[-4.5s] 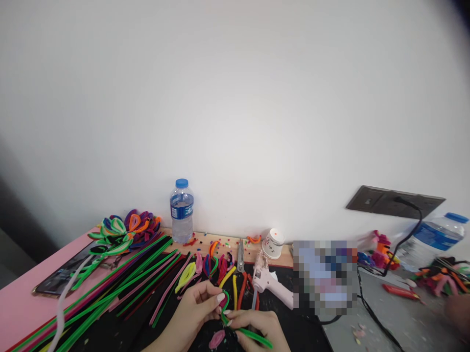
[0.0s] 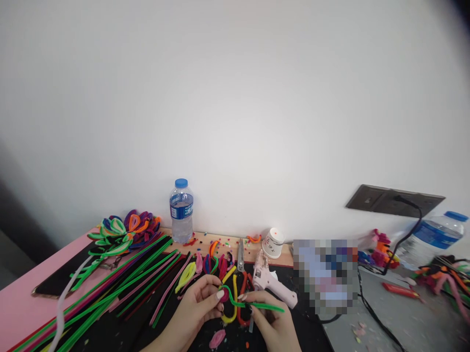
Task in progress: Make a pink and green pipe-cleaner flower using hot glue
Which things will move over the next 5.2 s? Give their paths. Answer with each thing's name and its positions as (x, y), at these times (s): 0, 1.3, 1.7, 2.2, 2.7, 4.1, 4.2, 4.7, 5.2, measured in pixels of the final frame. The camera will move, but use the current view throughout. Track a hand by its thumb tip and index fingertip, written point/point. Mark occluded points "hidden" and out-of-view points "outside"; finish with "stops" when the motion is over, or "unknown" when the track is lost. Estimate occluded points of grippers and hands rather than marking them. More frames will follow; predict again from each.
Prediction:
green pipe cleaner with magenta coil: (237, 304) (240, 305) (239, 307) (239, 305) (231, 278) stops
pale pink hot glue gun: (268, 279) (268, 279) (268, 279) (268, 279) (267, 278) (260, 293) stops
left hand: (226, 290)/(221, 287) (234, 310)/(230, 298) (234, 310)/(229, 306) (233, 306)/(226, 302) (225, 289)/(219, 284) stops
right hand: (249, 303)/(243, 303) (256, 293)/(251, 296) (255, 292)/(250, 297) (255, 293)/(250, 294) (277, 294)/(271, 272) (250, 309)/(246, 293) stops

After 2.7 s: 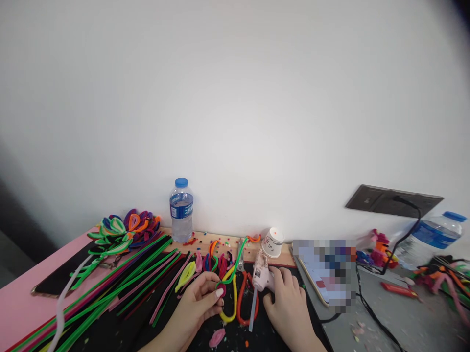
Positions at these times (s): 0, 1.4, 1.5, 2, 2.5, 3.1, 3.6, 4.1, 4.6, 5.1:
pale pink hot glue gun: (267, 278) (259, 292) (259, 292) (259, 292) (259, 292) (259, 293) (260, 293) (259, 294) (258, 294) (268, 274)
left hand: (224, 288)/(218, 283) (222, 285)/(217, 281) (222, 286)/(217, 281) (222, 286)/(218, 282) (224, 286)/(218, 281) (221, 285)/(217, 281) (219, 285)/(216, 279) stops
right hand: (277, 294)/(271, 272) (250, 308)/(246, 292) (250, 308)/(246, 291) (250, 306)/(246, 290) (249, 307)/(245, 289) (250, 309)/(246, 291) (250, 309)/(244, 290) (248, 311)/(243, 292) (250, 313)/(243, 294) (272, 282)/(266, 267)

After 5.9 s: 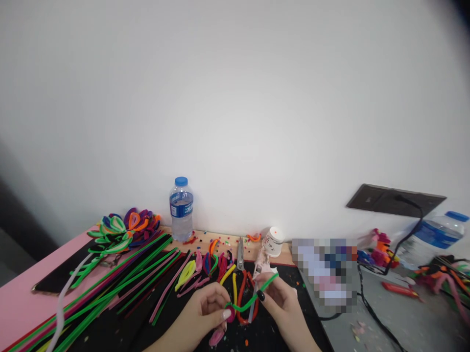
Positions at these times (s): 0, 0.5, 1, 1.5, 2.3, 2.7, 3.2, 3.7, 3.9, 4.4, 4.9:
green pipe cleaner with magenta coil: (241, 308) (237, 300) (236, 302) (235, 305) (230, 315) stops
left hand: (233, 309)/(228, 305) (229, 298)/(224, 295) (227, 294)/(223, 290) stops
right hand: (260, 288)/(257, 284) (255, 293)/(257, 299) (251, 298)/(253, 302) (246, 304)/(249, 308) (238, 321)/(242, 323) (236, 323)/(239, 326) (235, 324)/(238, 328) stops

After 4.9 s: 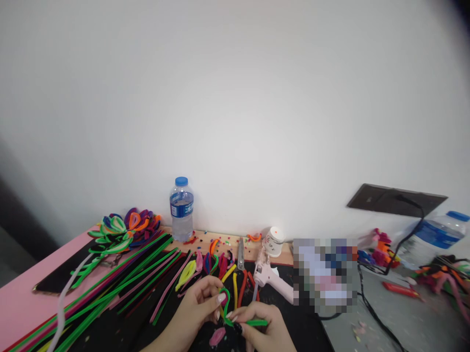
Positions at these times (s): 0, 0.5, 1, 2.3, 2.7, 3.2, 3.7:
green pipe cleaner with magenta coil: (228, 318) (229, 317) (234, 309) (240, 310) (240, 308) (241, 315) (239, 320)
left hand: (228, 293)/(223, 290) (226, 291)/(223, 287) (226, 291)/(222, 287) (235, 318)/(228, 305) (237, 331)/(229, 307) (236, 338)/(229, 315) (233, 344)/(226, 321)
right hand: (237, 325)/(236, 329) (235, 322)/(239, 324) (245, 306)/(243, 308) (247, 300)/(247, 310) (247, 301)/(246, 307) (246, 303)/(247, 315) (243, 309)/(246, 323)

